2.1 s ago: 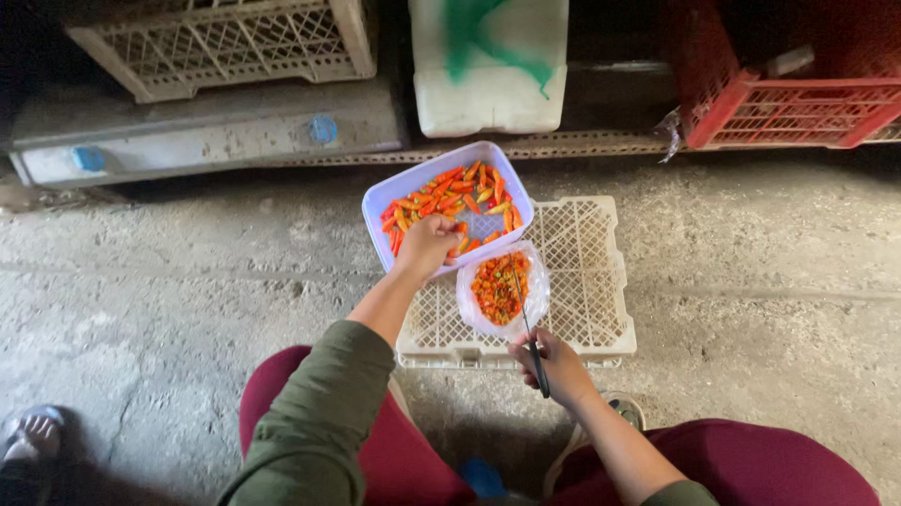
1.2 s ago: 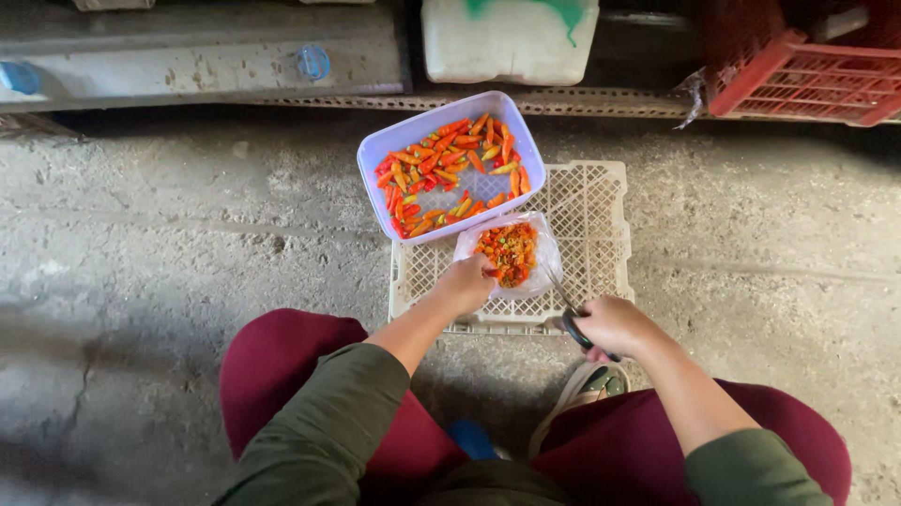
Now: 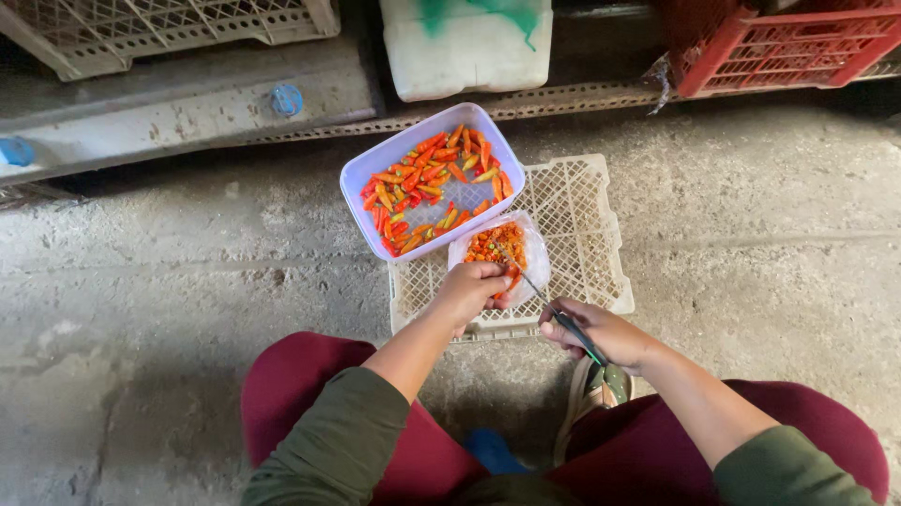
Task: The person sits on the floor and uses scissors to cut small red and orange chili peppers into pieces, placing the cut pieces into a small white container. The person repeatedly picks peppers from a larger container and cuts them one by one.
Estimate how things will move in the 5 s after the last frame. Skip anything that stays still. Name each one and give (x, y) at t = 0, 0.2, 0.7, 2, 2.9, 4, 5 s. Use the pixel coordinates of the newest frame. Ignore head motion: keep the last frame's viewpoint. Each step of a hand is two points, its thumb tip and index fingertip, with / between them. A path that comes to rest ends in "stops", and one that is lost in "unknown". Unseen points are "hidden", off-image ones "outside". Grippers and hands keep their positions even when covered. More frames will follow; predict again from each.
black and green scissors: (553, 311) (537, 309) (529, 307) (528, 313) (525, 311) stops
handful of red and orange chili peppers: (503, 284) (493, 286) (487, 285) (486, 278) stops
left hand: (505, 280)/(509, 276) (499, 280)/(500, 283) (490, 282)/(491, 279) (487, 278)/(487, 275) (489, 277)/(489, 279) stops
right hand: (537, 325)/(540, 328) (524, 329)/(531, 333) (524, 328)/(530, 334) (513, 325)/(516, 330) (514, 329)/(520, 335) (508, 328)/(514, 332) (505, 320)/(510, 327)

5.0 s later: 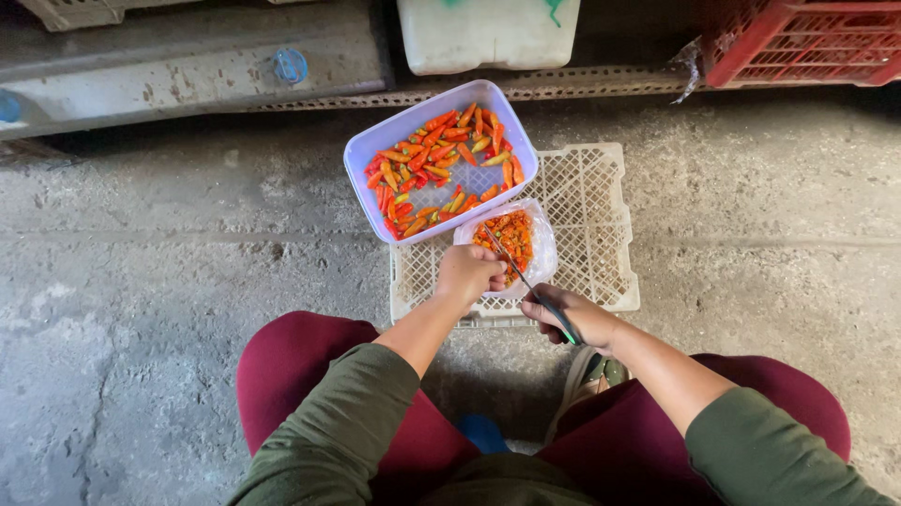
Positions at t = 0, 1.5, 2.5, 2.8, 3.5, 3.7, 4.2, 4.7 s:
black and green scissors: (535, 292) (531, 293) (533, 291) (539, 289) (546, 284) (545, 283) (549, 277) (560, 287)
handful of red and orange chili peppers: hidden hidden hidden hidden (446, 176) (447, 174) (444, 167) (485, 259)
left hand: (503, 264)/(500, 266) (497, 260)/(493, 261) (503, 255)/(502, 254) (484, 222)/(478, 225) (452, 200)/(455, 185) (451, 186)/(448, 174) (440, 160)/(447, 149) (497, 245)/(503, 231)
right hand: (521, 304)/(523, 312) (518, 302)/(519, 314) (522, 302)/(526, 314) (525, 300)/(532, 309) (530, 296)/(537, 307) (529, 297)/(538, 306) (536, 296)/(538, 300) (549, 300)/(547, 307)

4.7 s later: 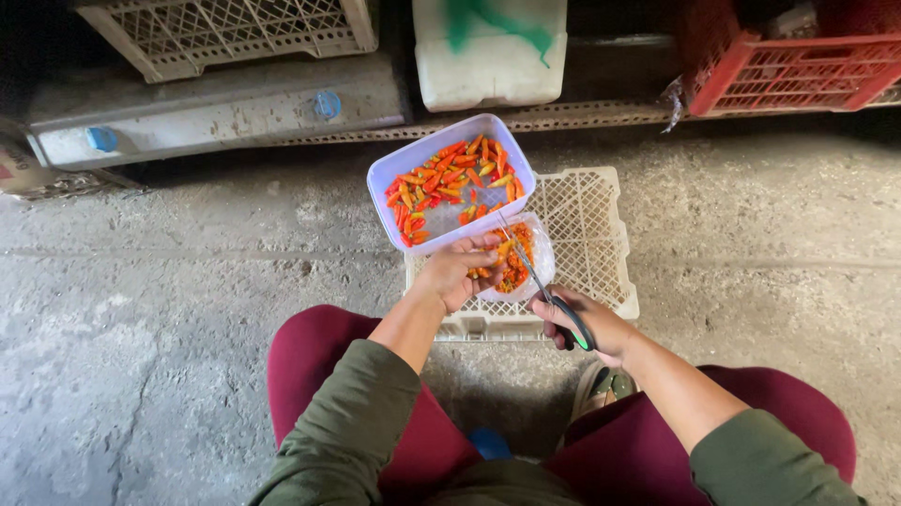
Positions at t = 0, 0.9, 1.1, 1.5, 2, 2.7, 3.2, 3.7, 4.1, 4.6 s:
black and green scissors: (546, 292) (528, 293) (525, 293) (523, 292) stops
left hand: (491, 257)/(497, 245) (486, 268)/(491, 258) (489, 271)/(493, 264) (483, 269)/(489, 262) stops
right hand: (534, 303)/(536, 313) (519, 305)/(519, 313) (516, 301)/(514, 310) (514, 301)/(512, 313) (514, 303)/(515, 314) stops

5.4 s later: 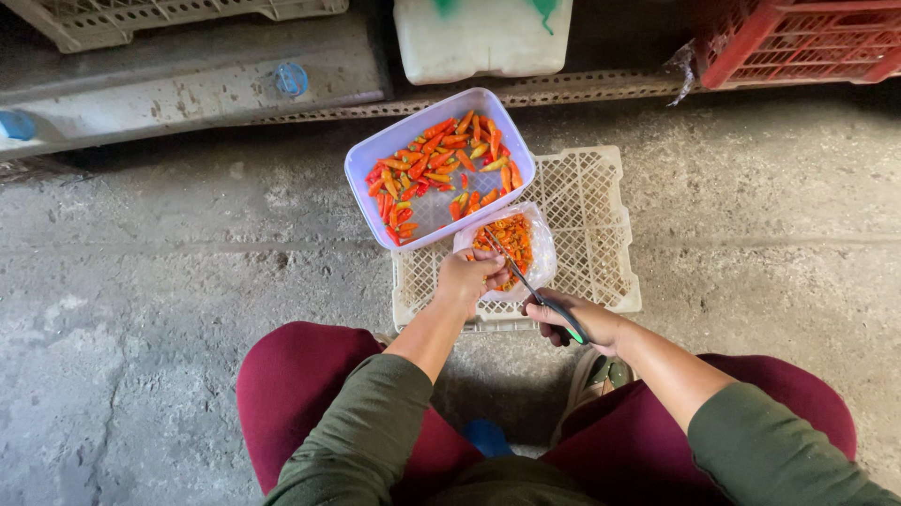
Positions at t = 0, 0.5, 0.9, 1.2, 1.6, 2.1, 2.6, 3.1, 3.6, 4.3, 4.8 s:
left hand: (498, 259)/(492, 258) (494, 259)/(492, 255) (498, 259)/(493, 257) (499, 259)/(495, 257) (502, 261)/(500, 259) (493, 256)/(490, 251) (499, 258)/(494, 256) (484, 244)/(489, 243) (497, 256)/(493, 250) stops

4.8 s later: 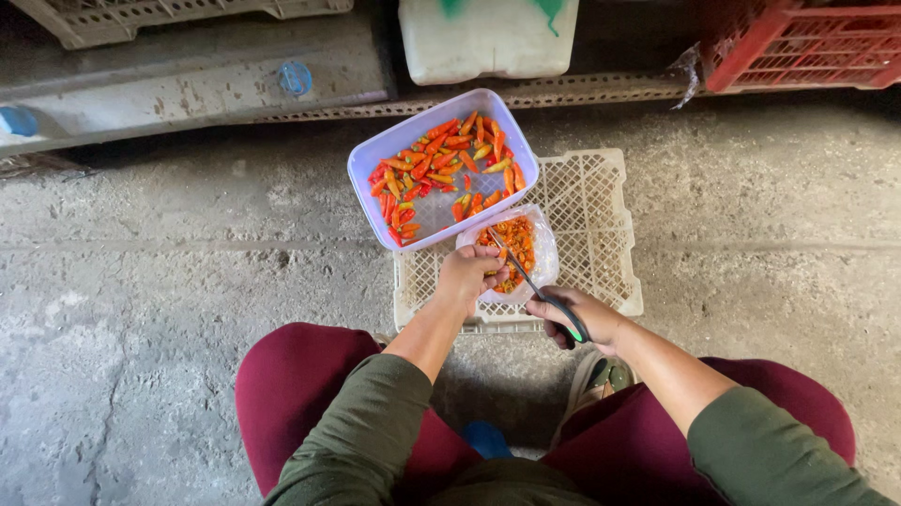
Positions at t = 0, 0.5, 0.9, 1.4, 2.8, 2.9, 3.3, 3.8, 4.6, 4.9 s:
left hand: (499, 260)/(497, 255) (501, 263)/(498, 257) (502, 263)/(498, 258) (498, 260)/(494, 257) (499, 255)/(489, 251) (491, 252)/(491, 244) (496, 251)/(482, 241) (504, 259)/(501, 252) stops

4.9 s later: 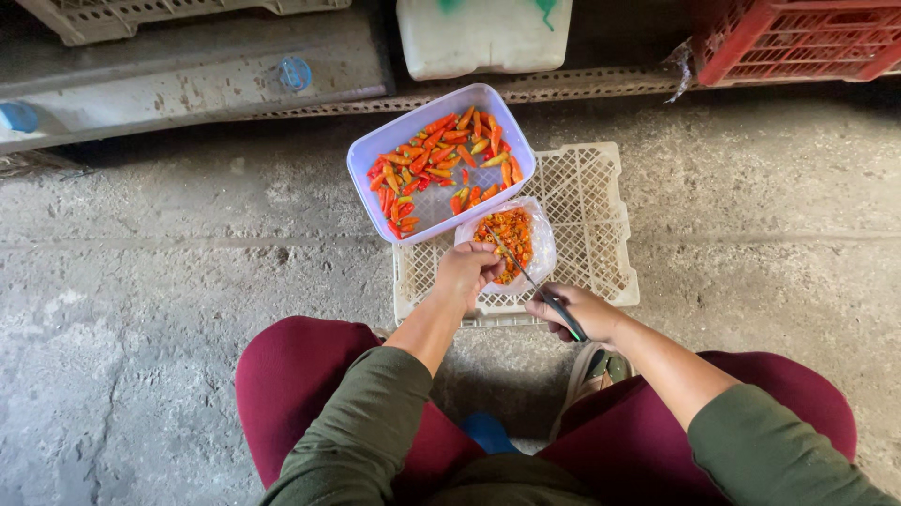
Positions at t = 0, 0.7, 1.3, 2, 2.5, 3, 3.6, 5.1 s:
black and green scissors: (538, 288) (537, 295) (537, 296) (538, 298) (545, 297) (553, 296) (553, 297) (565, 296)
handful of red and orange chili peppers: hidden hidden hidden hidden hidden hidden (486, 192) (482, 238)
left hand: (495, 255)/(492, 248) (496, 256)/(496, 253) (497, 257)/(497, 257) (494, 258)/(487, 249) (505, 250)/(496, 250) (465, 209)/(475, 188) (481, 205)/(486, 191) (491, 219)/(490, 214)
right hand: (526, 306)/(532, 311) (519, 309)/(533, 318) (519, 307)/(527, 313) (520, 309)/(526, 315) (526, 312)/(540, 323) (538, 316)/(551, 319) (542, 321)/(551, 322) (548, 311)/(549, 311)

